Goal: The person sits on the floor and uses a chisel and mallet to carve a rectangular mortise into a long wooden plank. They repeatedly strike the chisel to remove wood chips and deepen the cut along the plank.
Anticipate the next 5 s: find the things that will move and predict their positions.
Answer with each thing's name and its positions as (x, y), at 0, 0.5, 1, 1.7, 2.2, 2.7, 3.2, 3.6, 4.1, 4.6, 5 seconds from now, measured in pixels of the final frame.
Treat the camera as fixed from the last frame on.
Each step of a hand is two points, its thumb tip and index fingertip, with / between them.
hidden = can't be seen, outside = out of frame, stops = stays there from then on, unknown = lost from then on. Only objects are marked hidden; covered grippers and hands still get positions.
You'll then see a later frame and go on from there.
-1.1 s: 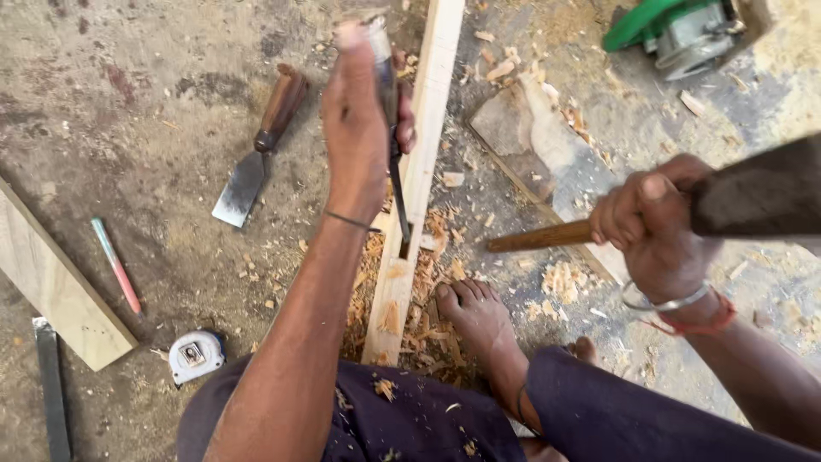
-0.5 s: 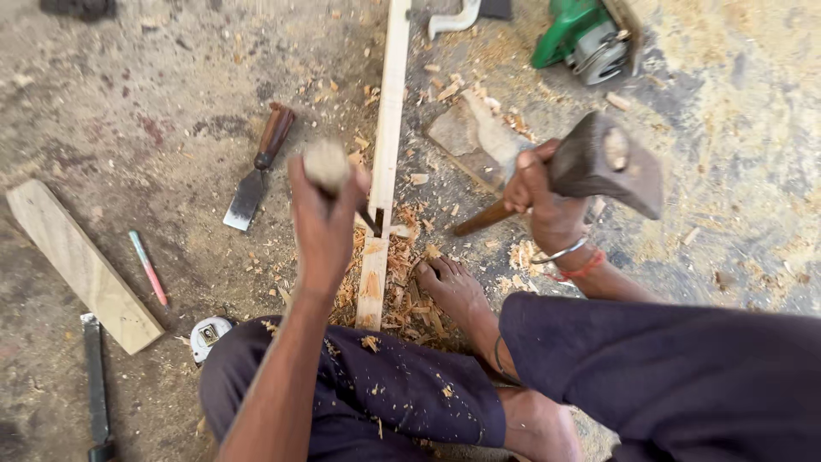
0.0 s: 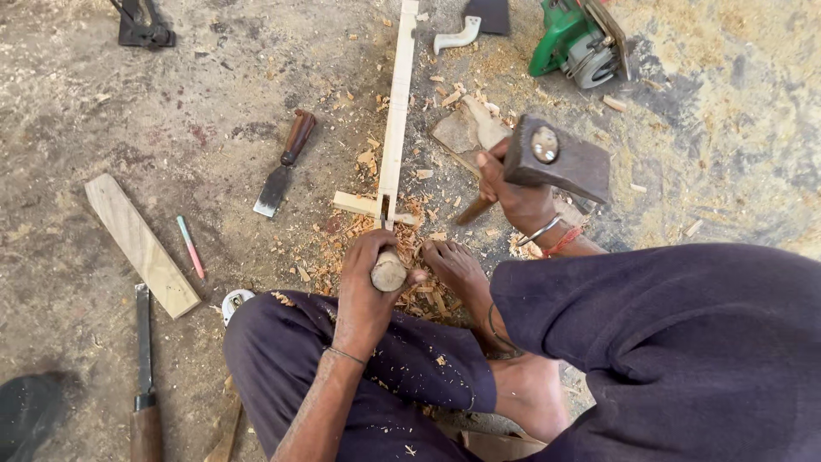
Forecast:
narrow chisel with mushroomed wooden handle: (387, 252) (383, 254) (384, 286) (387, 272) (401, 280) (390, 279) (388, 290) (387, 283) (389, 282) (391, 285) (398, 284)
iron-headed adze hammer with wooden handle: (529, 167) (546, 211) (529, 285) (482, 306) (483, 316) (478, 315) (485, 323) (485, 323) (477, 313) (481, 328) (482, 321)
left hand: (425, 275)/(391, 242) (410, 266)/(387, 239) (375, 261)/(387, 267) (383, 251)/(395, 254) (400, 252)/(408, 264) (387, 256)/(397, 261) (383, 256)/(392, 266) (380, 254)/(390, 260) (381, 259)/(394, 261) (386, 255)/(402, 264) (389, 257)/(403, 260)
right hand: (435, 260)/(430, 245) (447, 282)/(436, 264) (487, 314)/(476, 296) (481, 310)/(467, 291) (486, 324)/(473, 304) (476, 326)/(472, 303) (482, 326)/(470, 315) (488, 334)/(477, 314) (475, 320)/(467, 304) (481, 332)/(473, 318) (482, 334)/(483, 313)

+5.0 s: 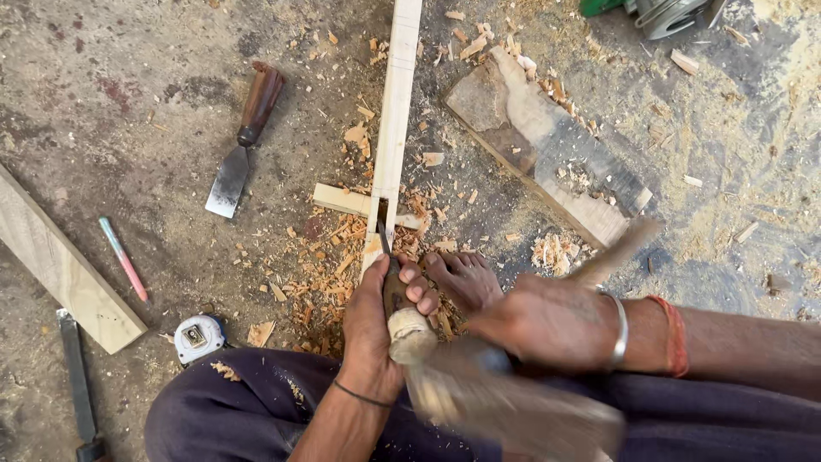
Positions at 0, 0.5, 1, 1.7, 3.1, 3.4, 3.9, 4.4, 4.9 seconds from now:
narrow chisel with mushroomed wooden handle: (395, 294) (398, 293) (381, 296) (392, 309) (393, 271) stops
iron-headed adze hammer with wooden handle: (500, 353) (510, 364) (502, 355) (501, 343) (480, 329) (484, 336) (477, 330) (488, 358) (481, 326)
left hand: (384, 257)/(402, 263) (381, 259)/(402, 264) (368, 256)/(391, 266) (393, 261)/(413, 274) (391, 232)/(404, 245) (392, 249)/(406, 265) (386, 235)/(401, 250) stops
right hand: (499, 369)/(502, 344) (497, 364)/(493, 343) (499, 359)/(494, 342) (498, 342)/(498, 337) (478, 339)/(451, 318) (485, 353)/(460, 330) (481, 340)/(448, 304) (473, 342)/(473, 327) (479, 335)/(478, 306)

